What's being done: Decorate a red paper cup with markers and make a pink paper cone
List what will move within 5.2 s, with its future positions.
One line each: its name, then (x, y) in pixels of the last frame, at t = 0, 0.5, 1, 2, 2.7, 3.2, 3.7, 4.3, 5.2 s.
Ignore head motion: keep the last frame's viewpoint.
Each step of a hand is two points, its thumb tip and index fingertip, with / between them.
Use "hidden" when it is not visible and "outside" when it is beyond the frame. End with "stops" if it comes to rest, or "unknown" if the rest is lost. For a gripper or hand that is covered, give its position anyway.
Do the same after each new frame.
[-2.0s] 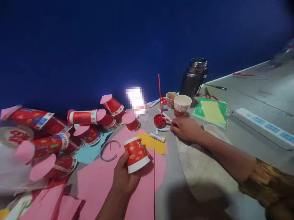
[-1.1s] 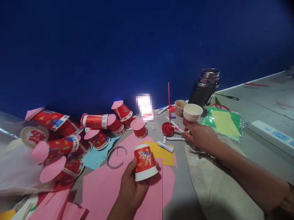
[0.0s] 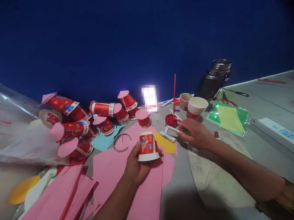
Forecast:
red paper cup with gold stars: (148, 146) (150, 148) (153, 147) (155, 149) (155, 150) stops
white marker with blue end: (176, 131) (179, 134) (183, 135) (186, 143) (182, 156) (181, 156) (183, 162) (183, 158) (183, 156)
left hand: (141, 140)/(151, 139) (143, 142)/(152, 139) (146, 142)/(155, 140) (149, 142)/(156, 141) (153, 145)/(158, 142) stops
right hand: (178, 132)/(179, 133) (177, 134)/(172, 129) (178, 135)/(173, 135) (180, 144)/(179, 144) (177, 160)/(174, 158) (176, 159)/(174, 158) (177, 166)/(175, 165) (177, 162)/(174, 161) (178, 159)/(175, 158)

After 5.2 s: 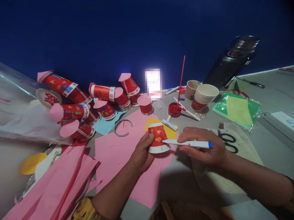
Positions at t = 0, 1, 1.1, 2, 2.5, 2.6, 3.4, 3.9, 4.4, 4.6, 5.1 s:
white marker with blue end: (188, 143) (189, 145) (190, 144) (193, 143) (193, 143) (194, 143) (195, 145) (195, 144) (196, 144) stops
right hand: (181, 146)/(178, 145) (181, 148)/(178, 145) (181, 148)/(178, 144) (184, 146)/(181, 144) (183, 145)/(181, 143) (183, 145)/(181, 143) (184, 147)/(182, 145) (184, 145)/(182, 144) (185, 146)/(184, 145) (186, 151)/(184, 149) (187, 145)/(185, 146)

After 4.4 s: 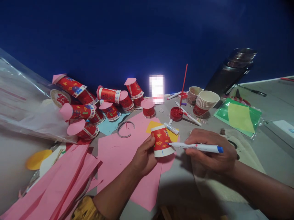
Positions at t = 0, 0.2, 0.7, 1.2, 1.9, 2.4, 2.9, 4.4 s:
left hand: (156, 135)/(162, 131) (156, 135)/(163, 131) (156, 135)/(162, 130) (158, 137)/(164, 131) (158, 137)/(165, 131) (161, 138)/(166, 132) stops

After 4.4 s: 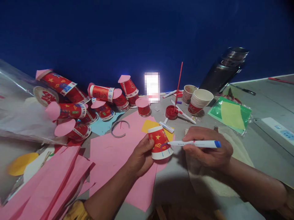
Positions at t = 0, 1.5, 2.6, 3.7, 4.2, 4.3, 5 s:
white marker with blue end: (194, 144) (194, 143) (190, 148) (188, 149) (190, 143) (190, 145) (192, 143)
right hand: (183, 143)/(183, 146) (184, 143)/(183, 147) (182, 150)/(179, 152) (179, 150)/(177, 153) (180, 143)/(179, 146) (180, 145)/(179, 149) (182, 143)/(181, 148)

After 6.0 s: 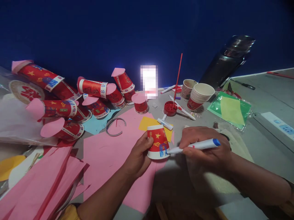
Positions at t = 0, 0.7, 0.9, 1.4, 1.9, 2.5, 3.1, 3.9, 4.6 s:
red paper cup with gold stars: (158, 142) (158, 142) (158, 142) (159, 144) (159, 144) (159, 144) (159, 144) (157, 141) (151, 135)
white marker with blue end: (193, 147) (194, 145) (193, 146) (194, 144) (193, 146) (193, 147) (192, 149) (196, 141) (187, 126)
left hand: (155, 136)/(160, 131) (155, 136)/(161, 131) (155, 136)/(161, 130) (155, 138)/(162, 132) (157, 138)/(163, 131) (157, 138)/(163, 130) (157, 139)/(162, 131) (153, 135)/(159, 130) (144, 128)/(153, 127)
right hand: (181, 146)/(181, 152) (182, 146)/(181, 152) (181, 145)/(180, 152) (183, 143)/(183, 151) (181, 145)/(181, 153) (182, 146)/(181, 155) (179, 150)/(179, 157) (184, 141)/(182, 145) (177, 128)/(176, 126)

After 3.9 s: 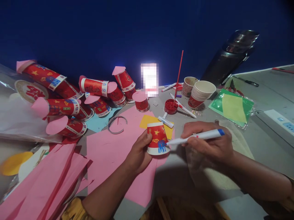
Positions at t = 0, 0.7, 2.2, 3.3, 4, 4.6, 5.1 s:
red paper cup with gold stars: (158, 139) (152, 133) (150, 136) (152, 137) stops
white marker with blue end: (196, 137) (187, 123) (179, 147) (181, 145) (182, 143) (181, 145) (181, 148)
left hand: (153, 132)/(160, 128) (145, 126)/(154, 125) (149, 127)/(152, 126) (152, 129)/(153, 126) stops
right hand: (184, 138)/(182, 142) (177, 125)/(176, 124) (167, 149)/(165, 150) (168, 146)/(165, 148) (170, 143)/(166, 145) (170, 145)/(167, 147) (169, 149)/(166, 152)

